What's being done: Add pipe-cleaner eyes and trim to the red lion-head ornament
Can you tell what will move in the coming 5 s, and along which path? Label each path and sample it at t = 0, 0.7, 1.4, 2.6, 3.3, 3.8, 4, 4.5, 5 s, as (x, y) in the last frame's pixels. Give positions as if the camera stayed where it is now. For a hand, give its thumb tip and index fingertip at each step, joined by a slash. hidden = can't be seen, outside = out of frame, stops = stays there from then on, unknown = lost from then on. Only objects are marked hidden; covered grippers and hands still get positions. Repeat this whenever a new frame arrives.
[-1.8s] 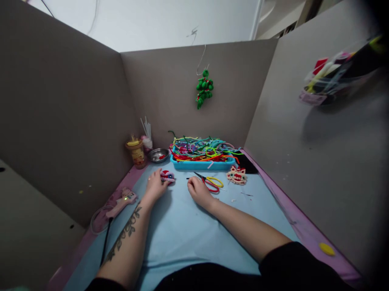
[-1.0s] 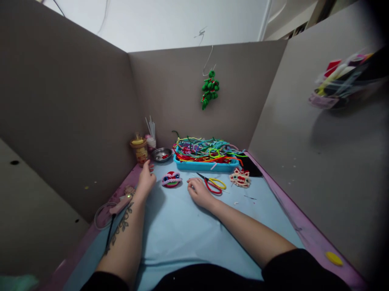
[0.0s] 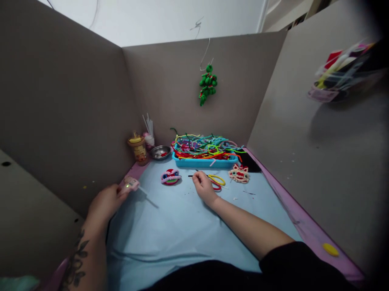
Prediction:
red lion-head ornament: (171, 177) (171, 177) (173, 176) (169, 167) (172, 168) stops
pink hot glue gun: hidden (199, 174) (190, 176) (191, 179) stops
right hand: (194, 177)/(194, 180) (187, 177)/(191, 174) (183, 180)/(182, 177) (185, 189)/(181, 182) (183, 188)/(178, 174) stops

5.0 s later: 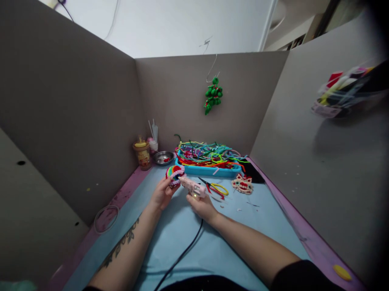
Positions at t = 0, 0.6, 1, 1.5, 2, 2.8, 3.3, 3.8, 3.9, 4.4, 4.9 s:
red lion-head ornament: (176, 174) (175, 174) (175, 174) (175, 174) (174, 173) (172, 173) (131, 163) (134, 164) (138, 164) (157, 171) (164, 176)
pink hot glue gun: (194, 188) (193, 188) (193, 188) (193, 189) (193, 189) (191, 191) (172, 190) (146, 191) stops
left hand: (172, 177)/(177, 171) (173, 177)/(177, 171) (173, 177)/(177, 172) (173, 177)/(177, 171) (173, 177)/(176, 171) (169, 176)/(173, 169) (119, 169)/(124, 165) (121, 169)/(126, 165) (125, 169)/(130, 165) (148, 171)/(152, 168) (157, 172)/(163, 169)
right hand: (187, 195)/(182, 180) (186, 197)/(181, 182) (187, 195)/(182, 180) (188, 197)/(182, 181) (188, 196)/(183, 185) (186, 198)/(180, 187) (171, 198)/(173, 191) (145, 193)/(148, 194) (158, 193)/(159, 191) (196, 187)/(194, 190) (196, 198)/(195, 200)

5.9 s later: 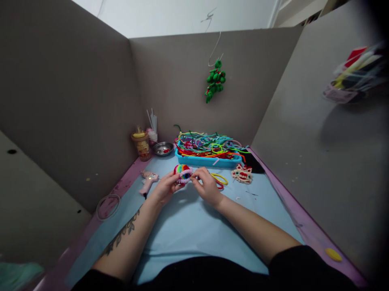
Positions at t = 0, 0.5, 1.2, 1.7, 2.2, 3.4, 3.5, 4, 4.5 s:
red lion-head ornament: (183, 174) (184, 175) (184, 175) (169, 164) (169, 166) (176, 167) (179, 170) (183, 172) (183, 172)
left hand: (181, 174)/(185, 170) (182, 176)/(186, 172) (182, 176)/(186, 172) (160, 166)/(166, 161) (157, 166)/(163, 164) (172, 170)/(176, 163) (177, 173)/(181, 166) (182, 177)/(186, 169) (183, 178)/(187, 169)
right hand: (194, 178)/(192, 179) (194, 178)/(191, 179) (193, 178)/(191, 179) (187, 186)/(185, 185) (185, 189)/(182, 189) (193, 176)/(192, 178) stops

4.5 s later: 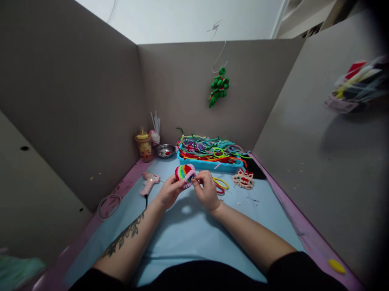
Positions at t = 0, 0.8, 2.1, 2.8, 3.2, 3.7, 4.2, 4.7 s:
left hand: (185, 181)/(189, 172) (184, 180)/(187, 170) (185, 180)/(188, 172) (170, 171)/(173, 169) (170, 171)/(173, 167) (170, 170)/(171, 170) (178, 177)/(179, 176) (180, 179)/(181, 177)
right hand: (194, 180)/(195, 181) (195, 179)/(193, 179) (195, 179)/(194, 181) (199, 175)/(200, 170) (191, 183)/(192, 168) (191, 183)/(193, 170) stops

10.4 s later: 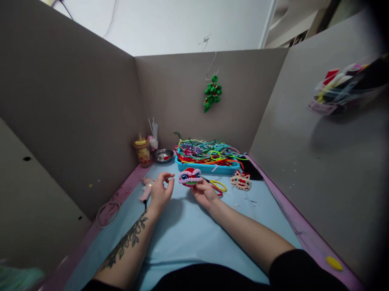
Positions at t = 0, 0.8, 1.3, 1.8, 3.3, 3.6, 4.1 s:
red lion-head ornament: (191, 176) (188, 179) (188, 180) stops
left hand: (173, 179)/(171, 176) (178, 180)/(178, 180) (178, 179)/(179, 179) (184, 189)/(180, 175) (184, 188)/(182, 175) (185, 190)/(181, 175) (186, 191)/(181, 174)
right hand: (194, 185)/(198, 173) (191, 188)/(193, 176) (190, 189)/(191, 176) (190, 189)/(193, 174) (191, 188)/(192, 176) stops

